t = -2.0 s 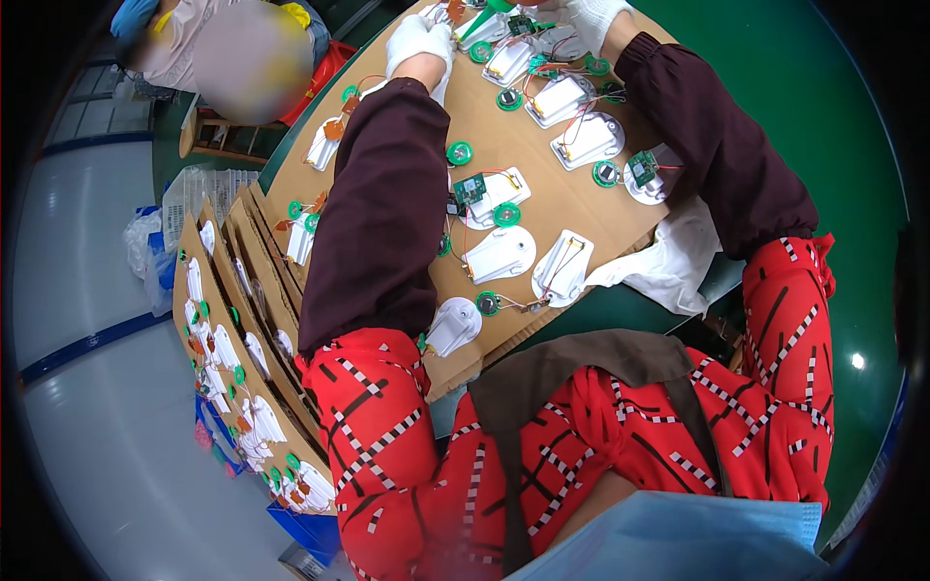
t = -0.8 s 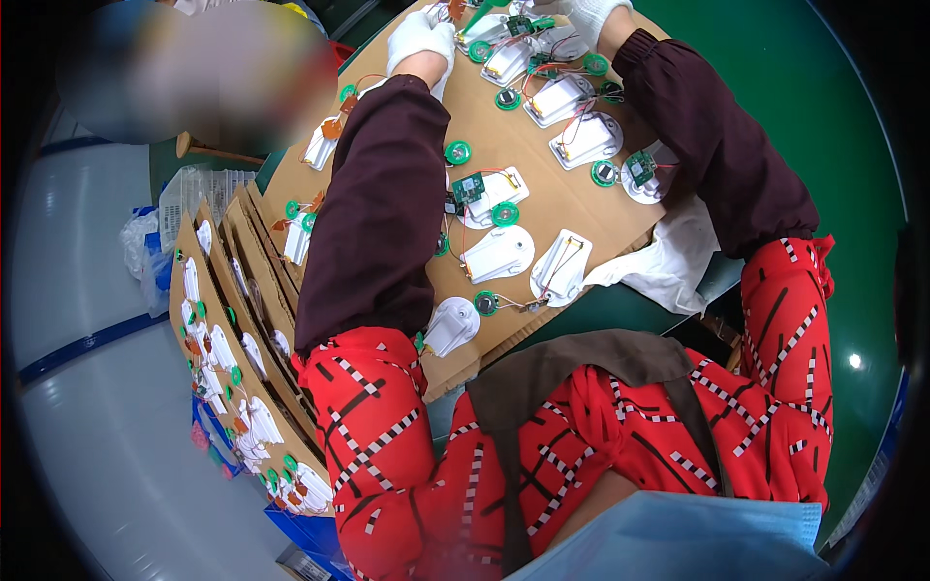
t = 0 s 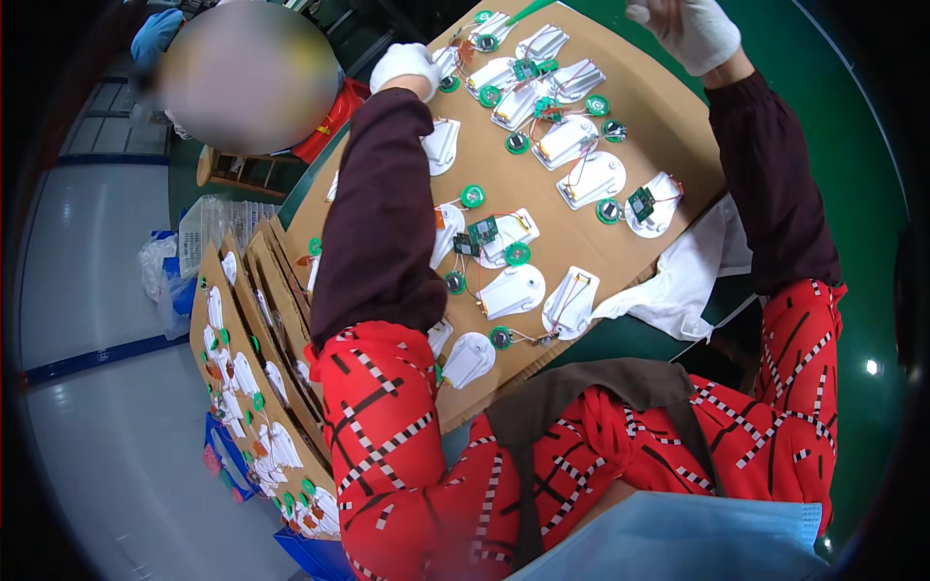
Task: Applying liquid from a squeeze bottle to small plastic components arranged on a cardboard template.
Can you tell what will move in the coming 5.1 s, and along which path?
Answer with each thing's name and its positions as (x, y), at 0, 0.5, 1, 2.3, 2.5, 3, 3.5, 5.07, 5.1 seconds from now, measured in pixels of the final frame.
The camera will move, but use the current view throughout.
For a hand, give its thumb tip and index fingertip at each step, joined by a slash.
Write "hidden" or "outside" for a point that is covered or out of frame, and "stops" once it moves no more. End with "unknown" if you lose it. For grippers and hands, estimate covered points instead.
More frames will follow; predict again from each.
amber squeeze bottle with green nozzle: (618, 3) (469, 7) (467, 9) (460, 26) (457, 24) (448, 29) (446, 31) (463, 33) (462, 32)
right hand: outside outside outside (459, 27)/outside (454, 14)/outside (449, 28)/outside (431, 47)/outside (459, 57)/(449, 2) (459, 58)/(447, 3)

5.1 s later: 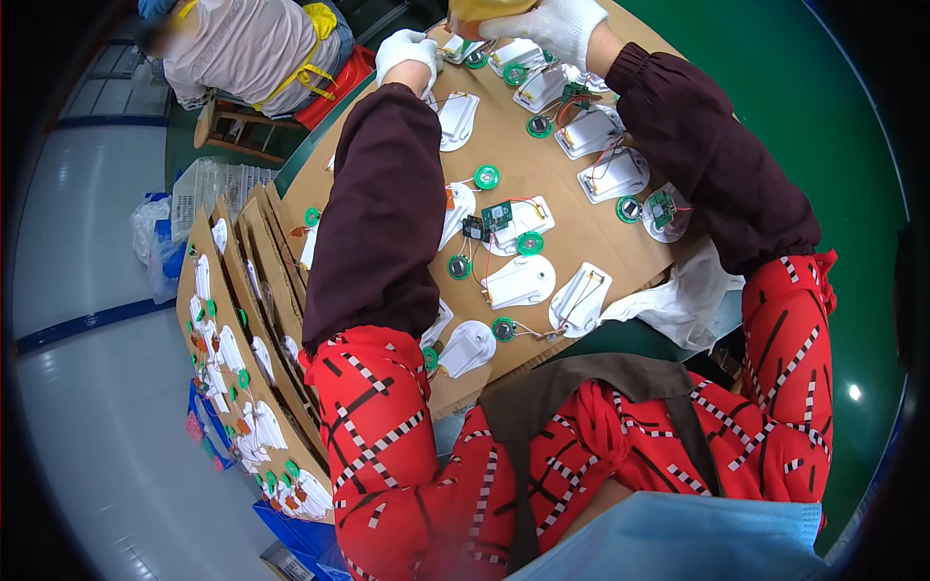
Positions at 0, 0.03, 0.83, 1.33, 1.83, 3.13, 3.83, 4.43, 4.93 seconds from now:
amber squeeze bottle with green nozzle: (485, 9) (485, 8) (465, 9) (475, 11) (554, 5) (688, 81) (655, 58) (667, 68) (670, 67)
white plastic component with wires: hidden hidden hidden hidden (617, 73) (580, 79) (599, 78) stops
left hand: (433, 41)/(431, 42) (432, 41)/(430, 42) (427, 41)/(426, 42) (435, 40)/(434, 40) (427, 46)/(415, 37) (549, 40)/(532, 31) (603, 64)/(575, 54) stops
right hand: (479, 32)/outside (479, 33)/outside (470, 16)/outside (473, 21)/outside outside (693, 77)/(694, 57) (649, 60)/(678, 15) (640, 76)/(664, 27) (658, 64)/(676, 24)

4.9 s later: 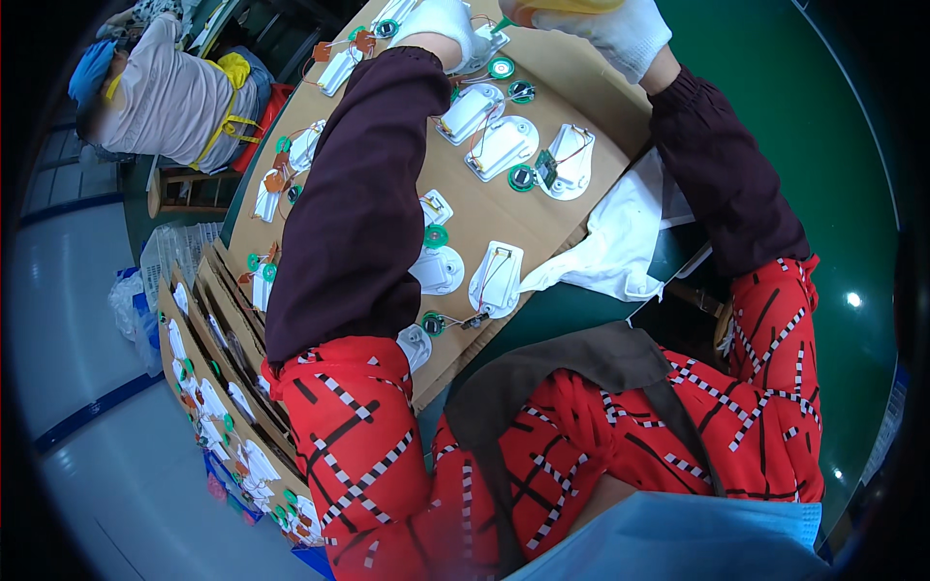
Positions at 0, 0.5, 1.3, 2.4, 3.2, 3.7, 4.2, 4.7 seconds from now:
amber squeeze bottle with green nozzle: (555, 6) (548, 9) (591, 10) outside outside outside outside outside
left hand: (493, 29)/(463, 32) (508, 32)/(482, 28) (514, 25)/(482, 20) (434, 2)/(427, 4) (472, 4)/outside (469, 3)/(428, 0) (464, 8)/(425, 1) (461, 12)/outside
right hand: (538, 6)/outside (521, 25)/outside outside outside outside outside outside outside

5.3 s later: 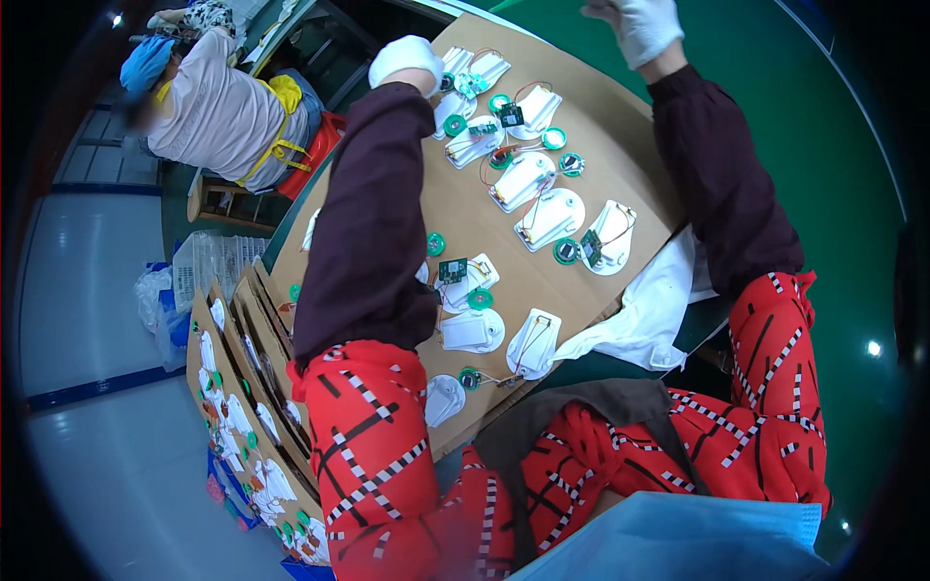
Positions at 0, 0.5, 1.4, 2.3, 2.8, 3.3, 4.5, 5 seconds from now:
amber squeeze bottle with green nozzle: (599, 3) outside (491, 10) (498, 12) outside (743, 16) (673, 202) (687, 213)
smooth cardboard sheet of wired components: (468, 235) (468, 235) (468, 235) (468, 235) (468, 235) (468, 235) (468, 235) (443, 235)
left hand: (432, 61)/(424, 58) (455, 42)/(440, 42) (482, 59)/(457, 46) (466, 61)/(458, 46) (469, 59)/(456, 51) (461, 58)/(451, 60) (381, 397)/(368, 376) (359, 376)/(347, 362)
right hand: outside outside (469, 27)/outside (482, 28)/outside (503, 16)/outside outside (672, 187)/(685, 165) (601, 85)/(611, 67)

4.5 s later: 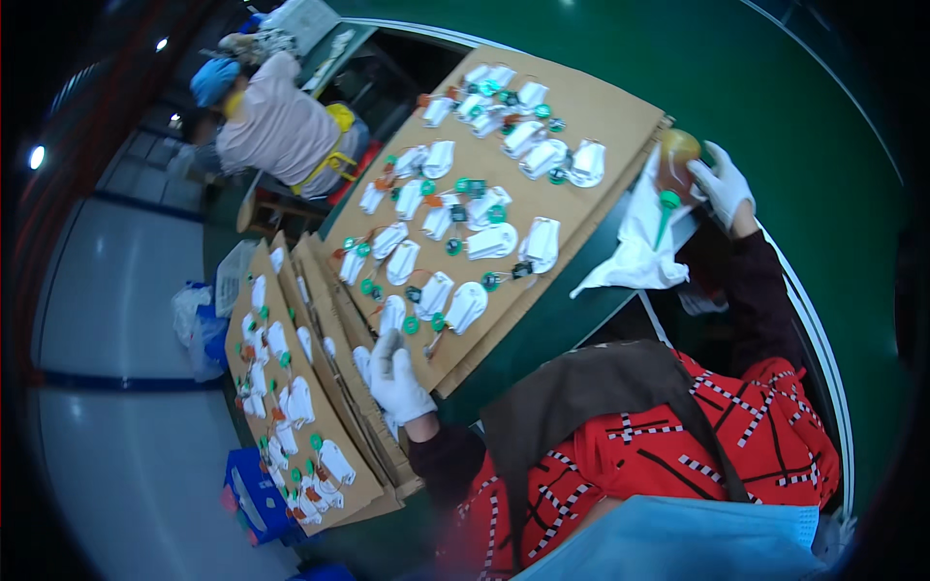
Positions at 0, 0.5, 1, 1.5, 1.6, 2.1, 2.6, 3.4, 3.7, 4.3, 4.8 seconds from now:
amber squeeze bottle with green nozzle: (677, 163) (693, 173) stops
smooth cardboard sheet of wired components: (477, 200) (463, 205) (471, 187) (469, 184) (471, 182) (494, 129) (332, 254) (312, 401) (317, 411) (301, 388) (301, 388)
left hand: (397, 351)/(389, 331) (386, 342)/(378, 329) (369, 336)/(366, 341) (362, 325)/(371, 314) (363, 319)/(370, 306) (368, 286)/(364, 272) (301, 425)/(299, 412) (381, 533)/(377, 525) (391, 538)/(387, 531) (380, 519)/(381, 504) (408, 454)/(404, 449)
right hand: (688, 163)/(704, 144) (610, 73)/(621, 57) (603, 70)/(619, 69) (604, 56)/(610, 54) (608, 44)/(610, 43) outside outside (255, 218)/(254, 210) (252, 240)/(251, 231) (282, 77)/(278, 56) (663, 115)/(667, 106)

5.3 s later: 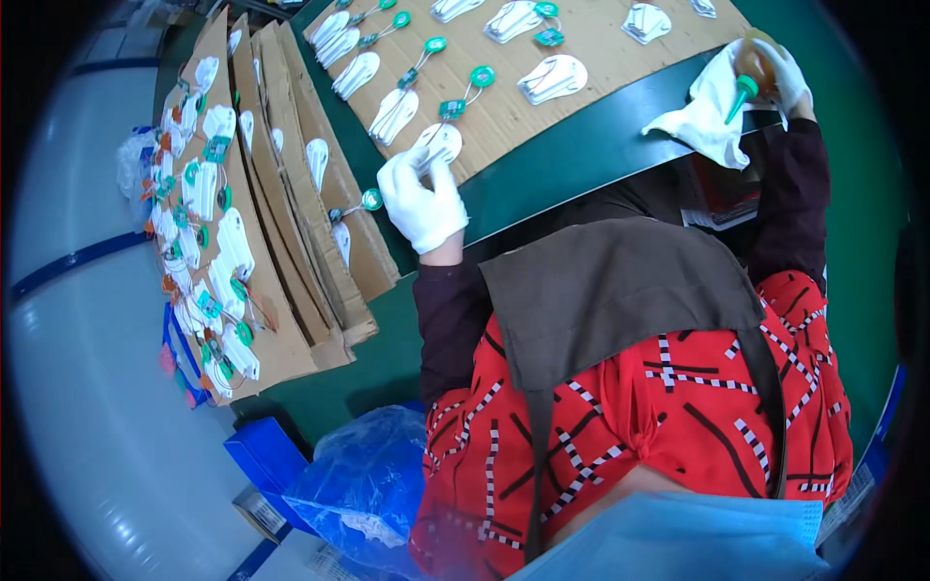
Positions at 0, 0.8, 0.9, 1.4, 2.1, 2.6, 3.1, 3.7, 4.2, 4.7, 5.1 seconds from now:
amber squeeze bottle with green nozzle: (756, 61) (830, 70) hidden hidden outside (568, 33) (563, 49) (514, 71) (495, 79) (509, 83) (507, 80)
white cloth rag: (709, 119) (709, 119) (709, 119) (729, 115) (758, 110) stops
white plastic component with wires: (437, 147) (469, 141) (474, 139) (462, 144) (493, 129) (495, 123) (501, 125) stops
left hand: (439, 158)/(425, 149) (455, 141)/(440, 133) (455, 138)/(436, 122) (703, 176)/(726, 155) (490, 146)/(479, 130) (466, 141)/(459, 135) (474, 133)/(470, 129) (459, 141)/(458, 137) stops

